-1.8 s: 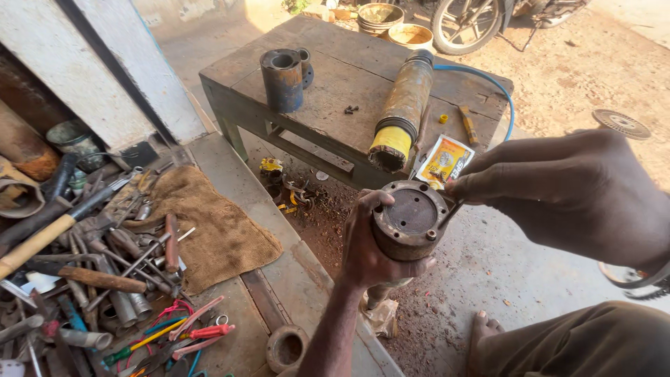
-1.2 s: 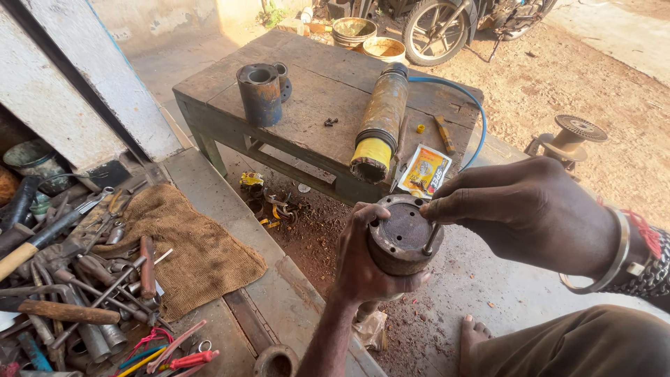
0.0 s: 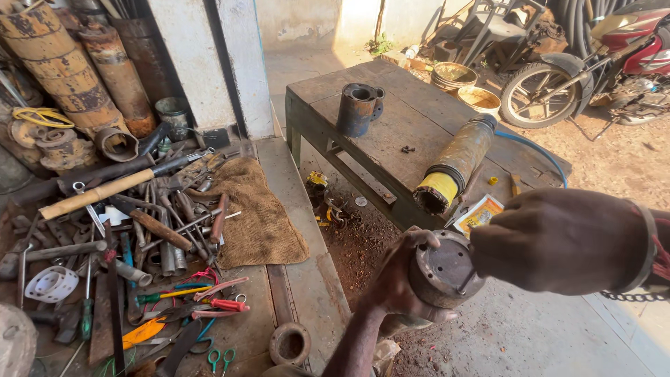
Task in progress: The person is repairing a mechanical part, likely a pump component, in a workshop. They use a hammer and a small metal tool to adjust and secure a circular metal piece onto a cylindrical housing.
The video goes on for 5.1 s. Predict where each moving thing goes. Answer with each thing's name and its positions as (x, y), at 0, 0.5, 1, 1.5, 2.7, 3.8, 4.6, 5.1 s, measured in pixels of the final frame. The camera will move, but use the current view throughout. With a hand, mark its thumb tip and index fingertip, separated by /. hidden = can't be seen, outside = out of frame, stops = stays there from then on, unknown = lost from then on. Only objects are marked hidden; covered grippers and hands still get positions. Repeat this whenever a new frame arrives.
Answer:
L-shaped hex key: (468, 280) (484, 278) (512, 291) (480, 284) (523, 283) (524, 280) (507, 276) (504, 273)
right hand: (493, 265)/(502, 257) (516, 275)/(513, 259) (557, 336)/(499, 294) (488, 271)/(493, 270) (478, 296)/(484, 288) (477, 297)/(474, 284) (460, 314)/(458, 303) (467, 311)/(468, 293)

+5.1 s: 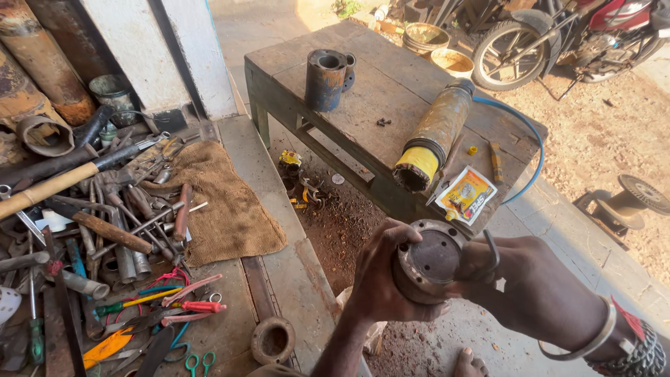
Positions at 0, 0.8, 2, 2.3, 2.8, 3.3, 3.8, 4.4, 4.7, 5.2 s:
cylindrical metal pump housing with round end plate: (431, 261) (435, 270) (438, 311) (441, 318) (446, 313) (449, 311) (455, 304) (462, 299) (468, 295) (478, 350)
L-shaped hex key: (492, 252) (550, 233) hidden hidden hidden hidden hidden (507, 320) hidden hidden
small metal bolt: hidden (457, 302) (501, 321) (509, 349) (502, 326) (498, 283) (503, 271) (449, 249) (458, 259) (494, 332)
left hand: (450, 301)/(415, 241) (449, 312)/(416, 248) (425, 366)/(411, 284) (429, 376)/(414, 297) (432, 373)/(419, 288) (437, 366)/(420, 287) (449, 354)/(426, 281) (456, 339)/(410, 254) (452, 308)/(414, 250) (458, 335)/(456, 321)
right hand: (456, 293)/(456, 275) (501, 270)/(495, 280) (519, 316)/(504, 304) (528, 338)/(512, 331) (527, 322)/(519, 315) (516, 287)/(507, 271) (527, 290)/(522, 279) (457, 307)/(453, 259) (471, 313)/(457, 266) (489, 344)/(490, 335)

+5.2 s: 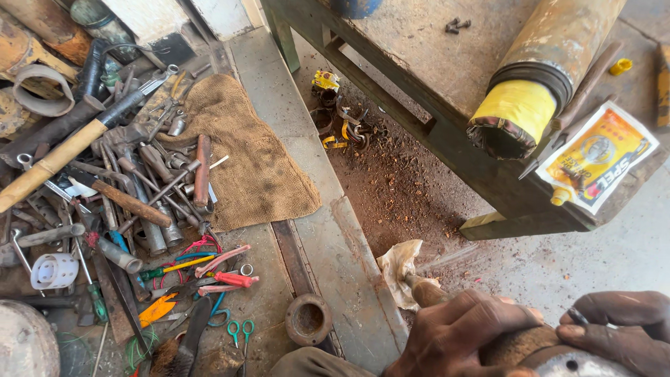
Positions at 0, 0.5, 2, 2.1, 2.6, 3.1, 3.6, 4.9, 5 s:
cylindrical metal pump housing with round end plate: (555, 358) (552, 364) (520, 368) (517, 363) (516, 354) (517, 354) (539, 319) (537, 287) (537, 288)
small metal bolt: (577, 316) (589, 325) hidden hidden (537, 315) (517, 306) (497, 298) (502, 274) (502, 271)
left hand: (535, 373)/(537, 360) outside/(536, 373) (524, 329)/(526, 306) (532, 324)/(534, 294) (527, 324)/(523, 285) (527, 324)/(526, 283) (536, 353)/(479, 253) (534, 330)/(511, 226) (533, 329)/(512, 226)
right hand: (566, 329)/(570, 317) (570, 333)/(580, 331) outside/(532, 338) (570, 375)/(541, 338) (572, 347)/(564, 326) (562, 331)/(554, 318) (574, 313)/(559, 276) (562, 298)/(512, 268) (573, 290)/(523, 262)

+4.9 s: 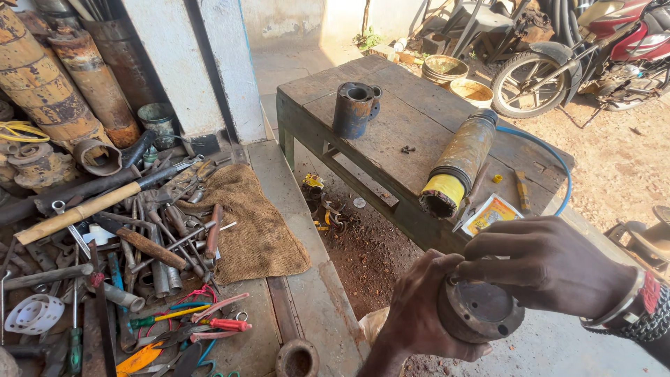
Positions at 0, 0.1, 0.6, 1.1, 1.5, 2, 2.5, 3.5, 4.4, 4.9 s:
cylindrical metal pump housing with round end plate: (481, 307) (481, 307) (478, 310) (497, 303) (491, 306) (488, 302) (467, 293) (479, 298) (437, 279) (418, 260)
L-shaped hex key: hidden hidden hidden (520, 309) (438, 282) hidden hidden (473, 264) (415, 247) (410, 255)
small metal bolt: (453, 279) (453, 279) (462, 275) (467, 276) (462, 273) (457, 270) (453, 267) (451, 275) (417, 257) (399, 244)
left hand: (485, 348)/(456, 259) (485, 348)/(457, 259) (491, 346)/(465, 256) (499, 347)/(476, 261) (499, 343)/(472, 259) (492, 342)/(466, 257) (492, 320)/(456, 248) (489, 341)/(460, 256) (443, 320)/(424, 244) (436, 299)/(406, 232)
right hand: (491, 293)/(458, 270) (497, 288)/(464, 269) (485, 278)/(450, 263) (514, 291)/(481, 278) (474, 283)/(453, 263) (448, 282)/(420, 239) (481, 285)/(476, 263) (488, 251)/(493, 251) (384, 212)/(400, 219) (428, 298)/(442, 281)

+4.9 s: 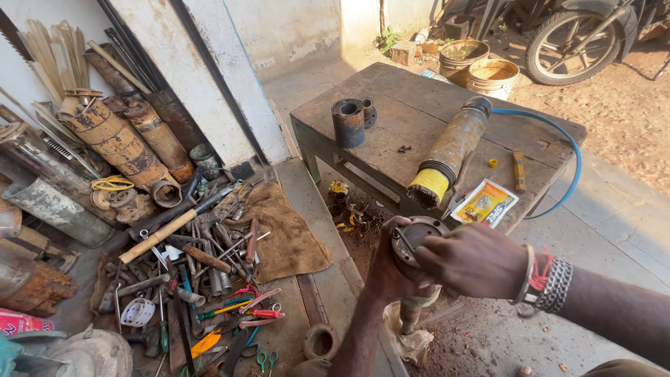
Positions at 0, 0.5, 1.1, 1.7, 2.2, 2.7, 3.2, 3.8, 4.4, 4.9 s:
cylindrical metal pump housing with round end plate: (417, 246) (434, 254) (419, 296) (428, 248) (439, 258) (424, 244) (426, 246) (400, 246) (394, 243) (400, 243)
L-shaped hex key: (406, 242) (410, 220) (418, 228) (427, 237) (406, 230) (421, 235) hidden hidden hidden hidden
small metal bolt: (396, 234) (407, 242) (406, 239) (404, 235) (402, 234) (401, 233) (400, 235) (374, 238) stops
left hand: (438, 280)/(403, 222) (451, 291)/(413, 224) (459, 276)/(434, 227) (453, 281)/(409, 219) (451, 291)/(412, 228) (448, 276)/(405, 216) (448, 278)/(405, 217) (424, 280)/(381, 222) (421, 278)/(376, 220) (425, 275)/(379, 218)
right hand: (424, 278)/(439, 263) (393, 196)/(421, 202) (390, 271)/(395, 258) (447, 255)/(468, 253) (374, 202)/(397, 199) (444, 258)/(449, 248) (490, 173)/(484, 167) (474, 227)/(480, 224) (479, 225)/(482, 221) (466, 241)/(471, 236)

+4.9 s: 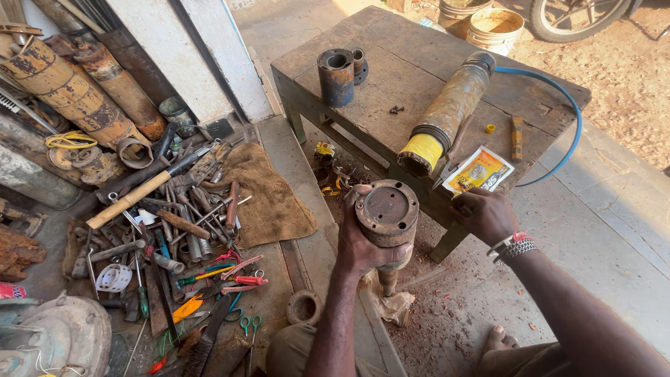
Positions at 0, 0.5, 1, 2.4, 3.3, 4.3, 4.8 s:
cylindrical metal pump housing with round end plate: (387, 214) (386, 214) (390, 213) (413, 212) (416, 210) (425, 211) (417, 205)
small metal bolt: (360, 204) (360, 205) (363, 205) (386, 202) (390, 200) hidden hidden
left hand: (411, 245)/(367, 187) (409, 247)/(366, 189) (413, 245)/(368, 188) (434, 246)/(388, 183) (437, 244)/(395, 183) (451, 234)/(433, 192) (439, 238)/(425, 220)
right hand: (452, 209)/(458, 205) (453, 213)/(451, 200) (456, 202)/(456, 192) (450, 219)/(440, 218) (452, 198)/(454, 199) (435, 203)/(453, 202) (432, 194)/(429, 198)

